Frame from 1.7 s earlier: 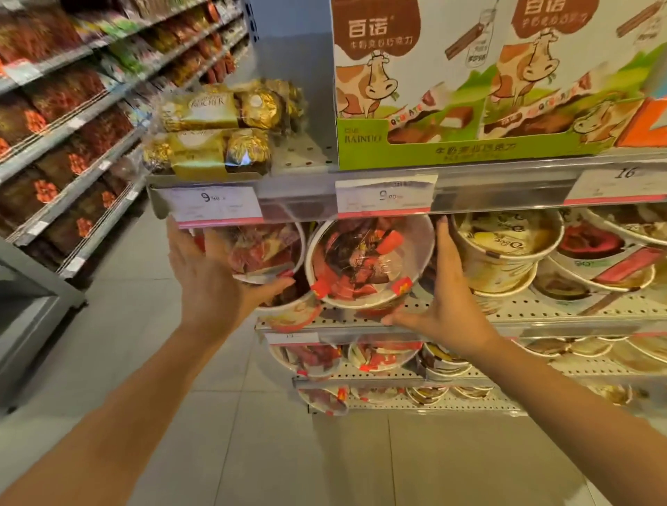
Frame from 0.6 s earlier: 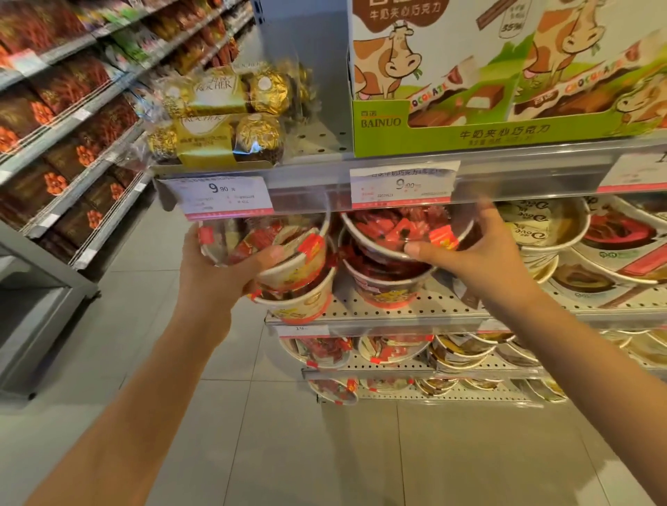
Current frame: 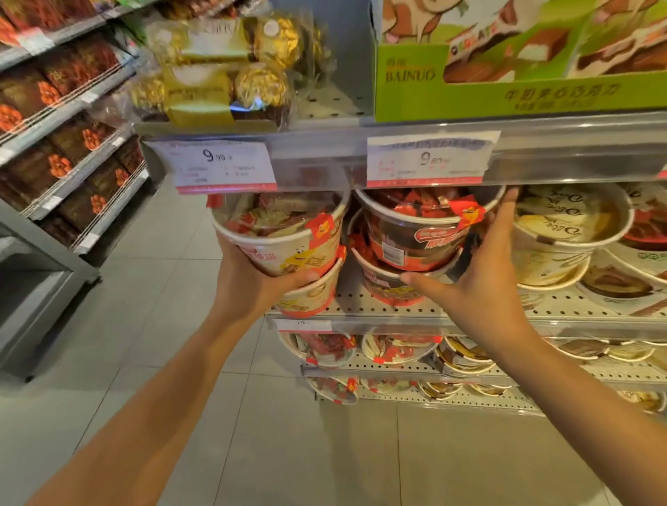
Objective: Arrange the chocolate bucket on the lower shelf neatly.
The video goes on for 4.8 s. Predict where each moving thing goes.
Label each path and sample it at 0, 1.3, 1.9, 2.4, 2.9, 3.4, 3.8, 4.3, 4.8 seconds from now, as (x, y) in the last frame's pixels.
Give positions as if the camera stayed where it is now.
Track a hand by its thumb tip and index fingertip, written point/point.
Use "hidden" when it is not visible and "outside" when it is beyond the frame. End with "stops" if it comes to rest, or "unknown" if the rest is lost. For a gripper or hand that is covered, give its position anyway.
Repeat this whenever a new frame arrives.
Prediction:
white and red Nestle wafer tub: (281, 232) (272, 215) (269, 222) (264, 234) stops
dark brown Nestle wafer tub: (422, 224) (411, 216) (415, 220) (405, 222) stops
cream Dove chocolate tub: (563, 230) (563, 230) (563, 230) (563, 230) (563, 230) (551, 226) (524, 224) (514, 221) (500, 221)
white and pink Dove chocolate tub: (646, 224) (646, 224) (646, 224) (646, 224) (646, 224) outside (662, 216) (651, 220) (658, 217)
left hand: (319, 276)/(265, 216) (321, 266)/(249, 219) (305, 262)/(242, 218) (294, 283)/(245, 260) (571, 291)/(549, 255) (568, 262)/(557, 221) (536, 259)/(543, 208) (538, 260)/(545, 220) (549, 310)/(450, 281)
right hand: (396, 276)/(491, 182) (386, 258)/(457, 214) (378, 261)/(454, 214) (403, 264)/(445, 217) outside outside outside outside (639, 306)/outside

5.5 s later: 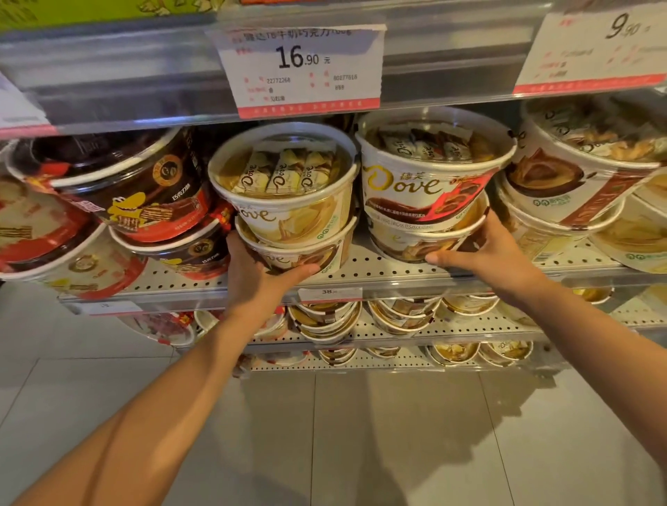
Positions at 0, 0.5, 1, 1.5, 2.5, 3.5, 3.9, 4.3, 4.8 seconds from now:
white and brown Dove chocolate tub: (425, 238) (422, 235) (423, 241) (418, 243) (442, 241) stops
white and brown Dove chocolate tub: (584, 162) (584, 162) (584, 162) (584, 162) (584, 162) (609, 166) (610, 161) (625, 158) (526, 167)
white and yellow Dove chocolate tub: (552, 230) (552, 230) (552, 230) (552, 230) (552, 230) (552, 230) (552, 230) (552, 230) (535, 227)
white and yellow Dove chocolate tub: (636, 235) (636, 235) (636, 235) (636, 235) (636, 235) (636, 235) (636, 235) (636, 235) (658, 233)
left hand: (319, 265)/(252, 221) (319, 262)/(259, 217) (337, 280)/(312, 279) (396, 213)/(398, 148) (437, 210)/(426, 150) (635, 190)/(600, 131) (649, 182)/(600, 131) (621, 246)/(607, 229) (573, 242)/(486, 199)
right hand: (428, 262)/(450, 203) (410, 253)/(456, 202) (424, 254)/(489, 186) (413, 244)/(458, 173) (510, 228)/(535, 176) outside outside outside outside

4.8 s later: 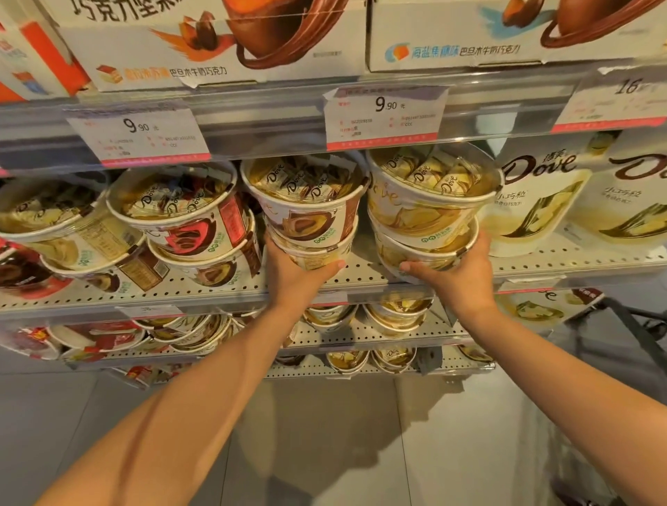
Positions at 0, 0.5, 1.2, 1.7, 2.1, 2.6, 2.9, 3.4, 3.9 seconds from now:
white and yellow Dove chocolate tub: (313, 250) (323, 253) (324, 258) (311, 252) (313, 253) (313, 256) (311, 258) (313, 258) (336, 257)
white and yellow Dove chocolate tub: (422, 254) (420, 244) (423, 245) (426, 244) (425, 250) (420, 246) (419, 250) (420, 249) (408, 250)
left hand: (343, 263)/(280, 225) (356, 260)/(309, 240) (343, 269)/(314, 228) (350, 261)/(264, 223) (356, 257)/(269, 232) (362, 251)/(274, 237) (342, 264)/(261, 236) (345, 269)/(267, 235) (338, 228)/(323, 175)
right hand: (401, 266)/(454, 222) (416, 261)/(453, 219) (404, 264)/(451, 214) (413, 260)/(450, 217) (410, 263)/(449, 219) (417, 261)/(447, 217) (423, 267)/(460, 218) (426, 255)/(478, 212) (418, 230)/(428, 160)

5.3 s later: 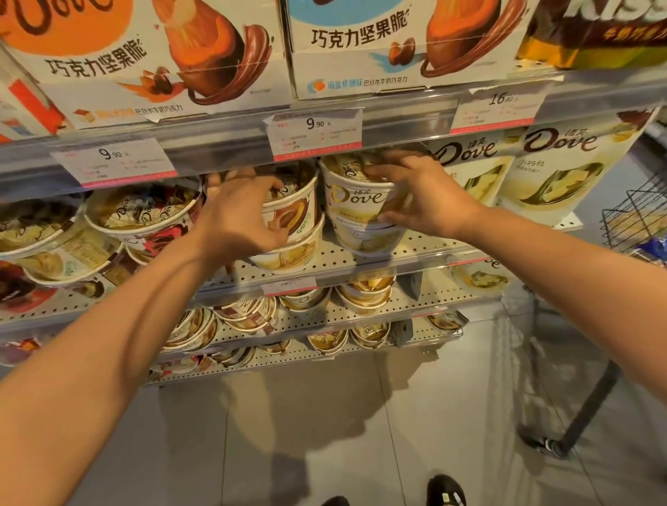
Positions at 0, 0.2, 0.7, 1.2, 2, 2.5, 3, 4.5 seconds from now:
white and brown Dove chocolate tub: (273, 203) (261, 195) stops
white and yellow Dove chocolate tub: (367, 188) (379, 186) (382, 186) (384, 185) (375, 186) stops
white and yellow Dove chocolate tub: (367, 236) (367, 236) (370, 231) (373, 233) (382, 234) stops
white Dove chocolate pouch: (474, 172) (474, 172) (474, 172) (474, 172) (474, 172) (475, 174) (476, 176) (453, 187)
white Dove chocolate pouch: (563, 167) (563, 167) (563, 167) (563, 167) (563, 167) (540, 173) (541, 174) (547, 170)
left hand: (291, 223)/(282, 186) (353, 217)/(334, 161) (354, 203)/(354, 163) (356, 208)/(354, 166) (464, 152)/(426, 164) unknown
right hand: (380, 214)/(368, 168) (436, 211)/(443, 183) (378, 245)/(400, 207) (391, 244)/(400, 201) (559, 181)/(595, 162) (567, 176)/(567, 162) (569, 177)/(560, 166) (561, 202)/(536, 190)

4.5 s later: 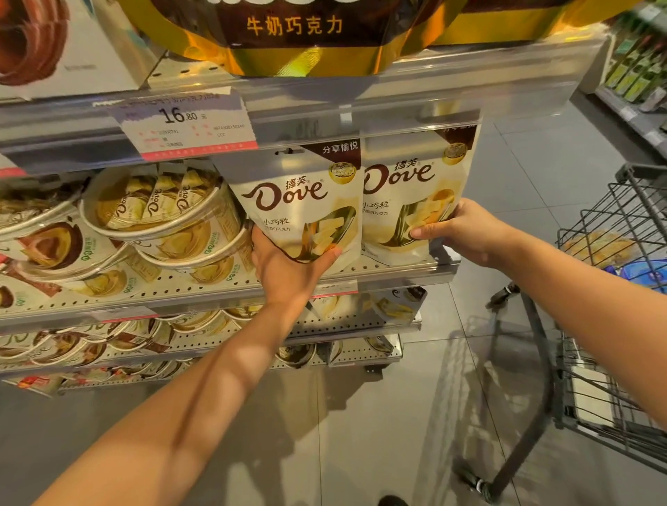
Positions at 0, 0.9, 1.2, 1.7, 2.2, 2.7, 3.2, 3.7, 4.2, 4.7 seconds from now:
white Dove chocolate pouch: (328, 307) (328, 307) (328, 307) (321, 294) (332, 296) stops
white Dove chocolate pouch: (396, 304) (396, 304) (396, 304) (389, 300) (399, 293) (397, 292) (397, 288) stops
left hand: (337, 250)/(265, 218) (329, 258)/(265, 221) (318, 319)/(291, 304) (335, 304)/(317, 289) (317, 299)/(318, 286) (323, 308)/(315, 289) (316, 308)/(305, 293) (254, 345)/(243, 344) (204, 319)/(189, 292) (196, 317)/(197, 297)
right hand: (412, 235)/(402, 216) (410, 251)/(452, 207) (407, 311)/(437, 302) (388, 309)/(403, 295) (403, 298)/(403, 289) (401, 307)/(404, 286) (402, 304)/(419, 276) (348, 346)/(349, 322) (237, 322)/(238, 293) (242, 319)/(245, 295)

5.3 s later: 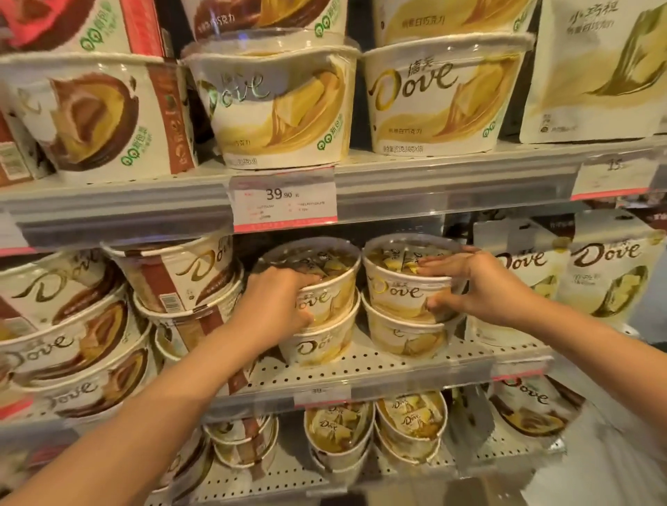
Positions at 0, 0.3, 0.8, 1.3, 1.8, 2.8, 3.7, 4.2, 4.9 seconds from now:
white and brown Dove chocolate tub: (52, 287) (52, 287) (52, 287) (52, 287) (52, 287) (52, 287) (52, 287) (52, 287) (25, 285)
white and brown Dove chocolate tub: (175, 271) (175, 271) (175, 271) (175, 271) (175, 271) (175, 271) (175, 271) (175, 271) (194, 261)
white and brown Dove chocolate tub: (193, 318) (193, 318) (193, 318) (193, 318) (193, 318) (193, 318) (193, 318) (193, 318) (204, 310)
left hand: (317, 313)/(324, 269) (345, 340)/(328, 278) (321, 339)/(323, 270) (336, 360)/(257, 337) (347, 343)/(266, 326) (354, 334)/(264, 327) (324, 366)/(278, 330) (107, 340)/outside (98, 334)/outside
right hand: (425, 307)/(413, 273) (403, 334)/(406, 270) (424, 327)/(404, 259) (402, 350)/(469, 307) (383, 337)/(459, 303) (382, 341)/(463, 302) (395, 351)/(458, 317) (173, 343)/(251, 280) (168, 336)/(245, 269)

